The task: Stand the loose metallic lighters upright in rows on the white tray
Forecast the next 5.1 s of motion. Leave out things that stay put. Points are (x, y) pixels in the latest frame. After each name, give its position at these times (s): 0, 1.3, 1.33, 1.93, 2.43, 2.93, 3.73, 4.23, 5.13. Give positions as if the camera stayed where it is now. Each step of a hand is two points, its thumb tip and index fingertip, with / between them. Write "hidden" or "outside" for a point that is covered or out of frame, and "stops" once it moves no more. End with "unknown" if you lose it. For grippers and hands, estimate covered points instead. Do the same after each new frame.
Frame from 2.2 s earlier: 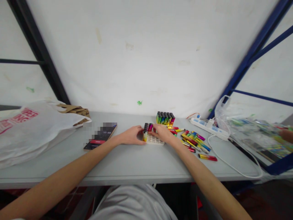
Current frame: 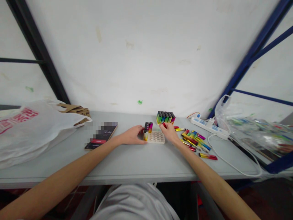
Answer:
red and gold lighter: (163, 125) (150, 130) stops
red and gold lighter: (176, 127) (176, 127) (176, 127) (172, 127) (173, 123) (169, 125) (165, 125) (164, 127) (157, 131)
right hand: (159, 124)/(164, 130) (151, 130)/(154, 132) (151, 131)/(154, 132) (174, 127)/(173, 125) (172, 124)/(171, 124) (168, 118)/(166, 125) (161, 124)/(166, 130) (160, 126)/(164, 131) (155, 127)/(159, 133)

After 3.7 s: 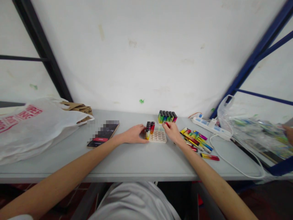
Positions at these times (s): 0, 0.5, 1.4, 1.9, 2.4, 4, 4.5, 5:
red and gold lighter: (167, 125) (165, 126) (159, 130) (152, 131) stops
green and gold lighter: (176, 138) (176, 138) (176, 138) (176, 138) (176, 138) (171, 121) stops
right hand: (163, 123)/(167, 129) (161, 125)/(166, 131) (157, 126)/(161, 132) (153, 132)/(157, 134) (171, 123)/(172, 126) (171, 112)/(170, 124) (172, 117)/(175, 124) unknown

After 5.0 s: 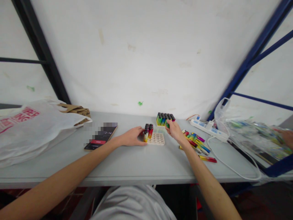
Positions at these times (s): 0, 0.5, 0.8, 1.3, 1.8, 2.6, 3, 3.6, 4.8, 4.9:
green and gold lighter: (169, 124) (167, 124) (164, 124) (155, 134) (152, 135) stops
silver and gold lighter: hidden hidden hidden hidden hidden (181, 130) (176, 129) (173, 144) (167, 127) (166, 128)

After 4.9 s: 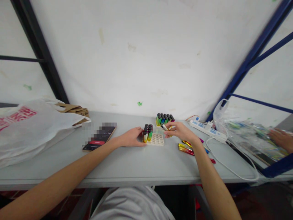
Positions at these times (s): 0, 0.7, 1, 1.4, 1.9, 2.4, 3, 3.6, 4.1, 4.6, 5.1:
silver and gold lighter: (166, 128) (168, 123) (169, 124) (170, 124) (170, 125) (168, 124) (156, 135) (149, 137) stops
red and gold lighter: hidden hidden hidden hidden hidden hidden hidden (186, 134) (186, 135) (184, 129) (174, 127)
right hand: (165, 133)/(165, 131) (166, 121)/(170, 128) (165, 123)/(173, 129) (166, 124)/(172, 128) (167, 126)/(172, 130) (163, 124)/(167, 129) (156, 134)/(162, 137) (154, 136)/(157, 138) (185, 138)/(187, 136) (182, 131)/(181, 130) (169, 125)/(171, 129)

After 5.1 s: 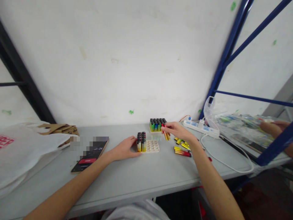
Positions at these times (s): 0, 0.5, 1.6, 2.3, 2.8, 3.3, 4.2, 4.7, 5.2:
red and gold lighter: (166, 132) (158, 129) hidden (158, 130) (150, 139) stops
purple and gold lighter: (194, 139) (194, 139) (194, 139) (194, 139) (194, 139) (194, 139) (193, 136) (192, 135) (180, 130)
right hand: (161, 130)/(164, 134) (153, 127)/(156, 135) unknown

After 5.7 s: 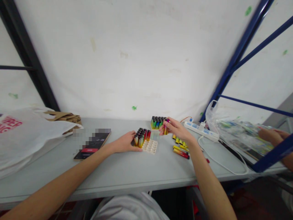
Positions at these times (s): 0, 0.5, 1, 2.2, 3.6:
purple and gold lighter: (166, 126) (160, 126) (160, 128) (154, 134) (148, 137)
right hand: (164, 122)/(164, 127) (154, 124)/(161, 131) (156, 127)/(161, 133) (152, 130)/(157, 135) (147, 139)/(152, 141)

